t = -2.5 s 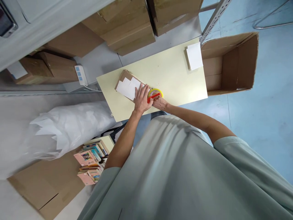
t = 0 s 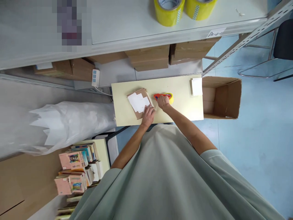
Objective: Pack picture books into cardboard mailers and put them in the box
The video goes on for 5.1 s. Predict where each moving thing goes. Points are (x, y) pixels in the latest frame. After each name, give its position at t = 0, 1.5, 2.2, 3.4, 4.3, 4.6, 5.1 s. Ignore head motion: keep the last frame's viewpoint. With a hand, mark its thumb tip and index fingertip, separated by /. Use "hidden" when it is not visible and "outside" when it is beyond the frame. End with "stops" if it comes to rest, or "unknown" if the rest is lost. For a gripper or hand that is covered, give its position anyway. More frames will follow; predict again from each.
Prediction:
small cardboard mailer with white labels: (140, 103) (128, 109) (143, 105) (143, 108) (142, 110) (148, 106) (162, 99)
left hand: (152, 113)/(156, 112) (107, 88)/(112, 82) (141, 93)/(140, 88) (132, 105)/(131, 108) (132, 107)/(132, 111) (138, 110)/(137, 111) (152, 110)/(152, 107)

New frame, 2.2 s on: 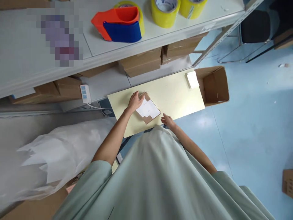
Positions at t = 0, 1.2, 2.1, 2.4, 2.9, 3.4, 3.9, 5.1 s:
small cardboard mailer with white labels: (148, 108) (149, 110) (149, 113) (154, 107) (164, 98) stops
left hand: (144, 97)/(140, 92) (138, 110)/(138, 113) (140, 112)/(140, 117) (146, 113)/(145, 115) (158, 111)/(157, 108) (156, 111)/(147, 102) (166, 100)/(160, 93) (190, 89)/(191, 82)

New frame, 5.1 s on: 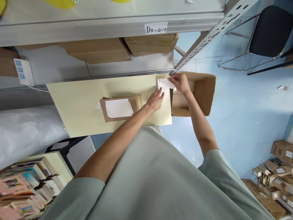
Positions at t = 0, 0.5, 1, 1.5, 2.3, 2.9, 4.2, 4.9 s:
white shipping label: hidden (169, 77) (168, 75) (168, 75) (166, 78) (182, 78) (142, 115) (114, 129)
left hand: (160, 102)/(164, 92) (162, 97)/(165, 88) (163, 96)/(164, 87) (163, 94)/(164, 85) (161, 95)/(163, 86) (164, 96)/(164, 85) (126, 143)/(126, 143) (109, 150)/(112, 150)

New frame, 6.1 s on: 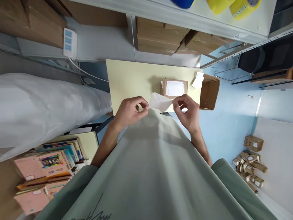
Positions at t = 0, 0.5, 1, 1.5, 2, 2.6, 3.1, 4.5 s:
white shipping label: (161, 103) (154, 94) (149, 96) (154, 94) (168, 92) (190, 88) (186, 89) (182, 98)
label backing paper: (154, 101) (116, 89) (108, 91) (99, 92) hidden hidden hidden hidden
left hand: (146, 108)/(146, 109) (104, 93)/(105, 93) unknown
right hand: (174, 101)/(174, 105) (168, 99)/(171, 103) (157, 100)/(162, 103) (160, 97)/(163, 101) (175, 96)/(173, 99) (184, 98)/(181, 99) (197, 91)/(192, 94) (190, 101)/(189, 105)

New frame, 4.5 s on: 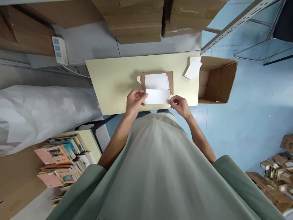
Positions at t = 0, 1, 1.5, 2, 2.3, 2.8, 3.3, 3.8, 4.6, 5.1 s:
white shipping label: (157, 97) (158, 85) (158, 85) (158, 84) (158, 84) (156, 84) stops
left hand: (149, 94)/(142, 93) (148, 83)/(143, 81) (148, 83)/(143, 81) (148, 83)/(143, 80) (147, 83)/(144, 80) (148, 83)/(144, 80) (148, 83)/(144, 80) (147, 85)/(144, 82) (149, 92)/(145, 85) (148, 92)/(144, 85)
right hand: (166, 100)/(171, 103) (167, 86)/(169, 89) (167, 86)/(168, 88) (168, 86)/(168, 87) (167, 89)/(167, 89) (161, 86)/(161, 86) (151, 81)/(152, 82) (151, 82)/(153, 84) (149, 80)/(152, 84) (152, 87)/(155, 89)

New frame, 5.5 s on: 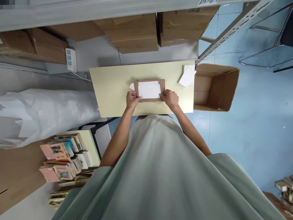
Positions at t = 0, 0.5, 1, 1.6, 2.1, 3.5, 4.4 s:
small cardboard mailer with white labels: (149, 90) (150, 91) (151, 104) (156, 111) (181, 116) (212, 110) (218, 103)
white shipping label: (149, 90) (151, 91) (151, 104) hidden hidden hidden hidden
left hand: (141, 98)/(135, 93) (143, 97)/(139, 98) (143, 110)/(142, 110) (145, 113)/(144, 111) (169, 116)/(167, 113) unknown
right hand: (160, 94)/(164, 97) (163, 96)/(165, 95) (163, 109)/(164, 108) (168, 114)/(171, 111) (194, 121)/(189, 119) (217, 123)/(226, 110) (221, 115)/(229, 104)

